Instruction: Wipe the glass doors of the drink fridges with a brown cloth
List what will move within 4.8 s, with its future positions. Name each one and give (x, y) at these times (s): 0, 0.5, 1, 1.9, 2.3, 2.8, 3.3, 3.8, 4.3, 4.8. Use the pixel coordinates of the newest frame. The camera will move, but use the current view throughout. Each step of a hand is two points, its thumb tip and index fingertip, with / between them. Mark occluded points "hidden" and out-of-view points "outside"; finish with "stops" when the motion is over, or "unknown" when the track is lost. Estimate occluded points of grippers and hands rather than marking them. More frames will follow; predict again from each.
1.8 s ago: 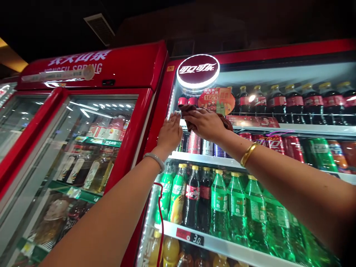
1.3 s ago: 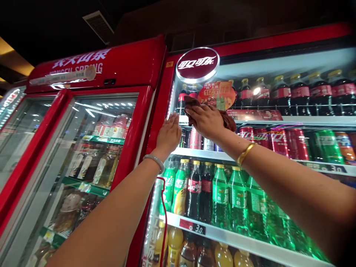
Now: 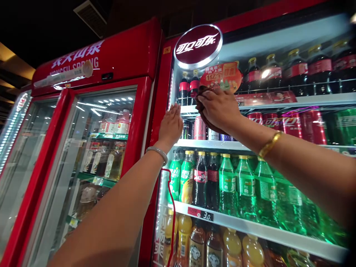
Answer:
brown cloth: (210, 110) (203, 121) (206, 120) (206, 122) (217, 123) (244, 125) (248, 124) (253, 125) (269, 121) (283, 114)
left hand: (181, 118)/(181, 105) (180, 118)/(181, 104) (181, 118)/(181, 105) (182, 125)/(182, 111) (194, 125)/(191, 111) (229, 113)/(225, 101) (228, 117)/(226, 101) (235, 119)/(236, 105) (236, 119)/(237, 103) (263, 118)/(259, 97)
right hand: (204, 109)/(201, 102) (197, 111)/(195, 107) (200, 109)/(196, 105) (202, 113)/(198, 111) (211, 114)/(207, 112) (237, 114)/(230, 112) (243, 111)/(235, 109) (248, 112)/(239, 110) (264, 109)/(253, 108) (285, 105)/(269, 104)

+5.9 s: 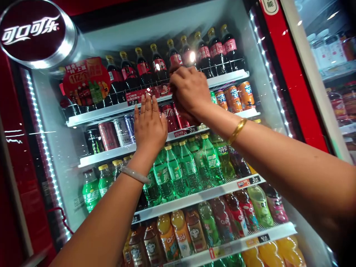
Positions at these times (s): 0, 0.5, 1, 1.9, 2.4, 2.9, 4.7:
brown cloth: (182, 99) (203, 91) (210, 92) (220, 92) (236, 95) (227, 85) (265, 105)
left hand: (162, 116)/(157, 94) (169, 117)/(169, 93) (195, 104)/(188, 81) (197, 107)/(196, 86) (208, 108)/(205, 87) (230, 100)/(221, 77) (239, 107)/(242, 88)
right hand: (174, 87)/(171, 86) (192, 83)/(186, 84) unknown

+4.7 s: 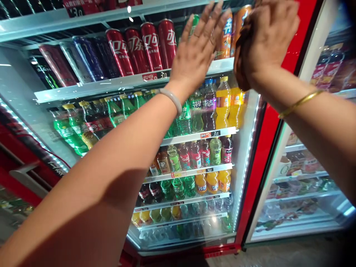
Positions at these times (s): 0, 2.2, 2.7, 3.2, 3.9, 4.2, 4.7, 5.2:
brown cloth: (246, 53) (248, 83) (253, 85) (262, 83) (265, 96) (251, 112) (250, 122) (239, 132)
left hand: (210, 47)/(224, 16) (233, 86)/(242, 62) (234, 88)/(241, 63) (241, 91)/(242, 65) (229, 93)/(237, 66) (225, 104)/(234, 79) (219, 127)/(223, 107) (217, 128)/(218, 109)
right hand: (250, 21)/(254, 7) (244, 87)/(238, 84) (245, 92)/(242, 88) (268, 83)/(271, 72) (243, 110)/(261, 92) (240, 125)/(245, 111) (239, 133)/(244, 121) (230, 142)/(234, 132)

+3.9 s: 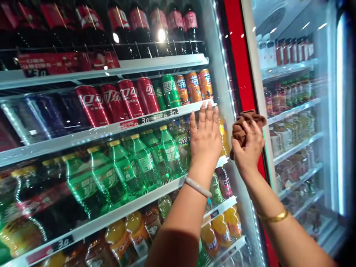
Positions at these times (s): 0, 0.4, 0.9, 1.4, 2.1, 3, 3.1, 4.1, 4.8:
brown cloth: (246, 128) (241, 143) (244, 152) (236, 163) (208, 150) (185, 187) (176, 168) (163, 197) (149, 185)
left hand: (216, 129)/(217, 107) (216, 140)/(217, 118) (216, 162)/(215, 142) (215, 164)/(211, 146) (192, 176)/(185, 155) (152, 201)/(150, 175) (146, 204)/(142, 178) (134, 221)/(115, 201) (182, 239)/(159, 192)
right hand: (231, 141)/(241, 124) (235, 156)/(236, 143) (236, 164)/(239, 153) (231, 175)/(233, 166) (203, 169)/(203, 155) (180, 202)/(172, 195) (175, 182)/(169, 168) (161, 212)/(151, 206) unknown

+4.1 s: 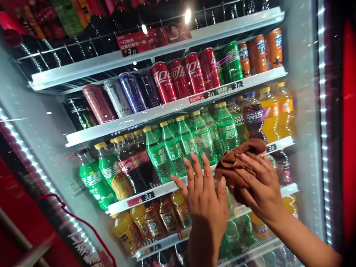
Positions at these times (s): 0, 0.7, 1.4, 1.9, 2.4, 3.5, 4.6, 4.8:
brown cloth: (239, 165) (236, 148) (240, 144) (233, 137) (221, 138) (220, 172) (187, 195) (159, 182)
left hand: (218, 181)/(206, 159) (293, 196)/(256, 152) (252, 160)/(253, 147) (258, 149)/(253, 150) (253, 147)/(248, 141) (242, 174)/(243, 166) (198, 193)/(202, 185) (173, 178)/(172, 169)

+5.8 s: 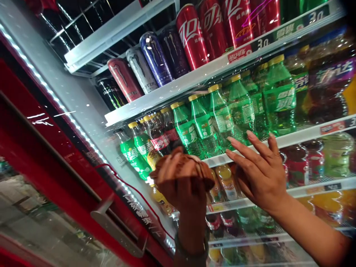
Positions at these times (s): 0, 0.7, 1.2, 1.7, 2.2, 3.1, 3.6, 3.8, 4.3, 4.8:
brown cloth: (184, 171) (194, 162) (167, 169) (167, 168) (145, 174) (148, 207) (153, 209) (176, 211) (199, 208) (202, 206)
left hand: (195, 168)/(199, 162) (206, 164)/(205, 157) (181, 171)/(178, 165) (182, 170)/(179, 164) (157, 174)/(154, 169) (158, 203)/(156, 199) (165, 205)/(161, 202) (183, 209)/(182, 204) (211, 210)/(213, 207) (216, 208)/(218, 204)
right hand: (238, 165)/(228, 152) (232, 166)/(224, 154) (205, 178)/(196, 171) (207, 183)/(205, 186) (205, 184)/(204, 187) (190, 206)/(178, 201) (198, 206)/(185, 201) (201, 206)/(188, 200) (218, 194)/(208, 186) (221, 197)/(209, 187)

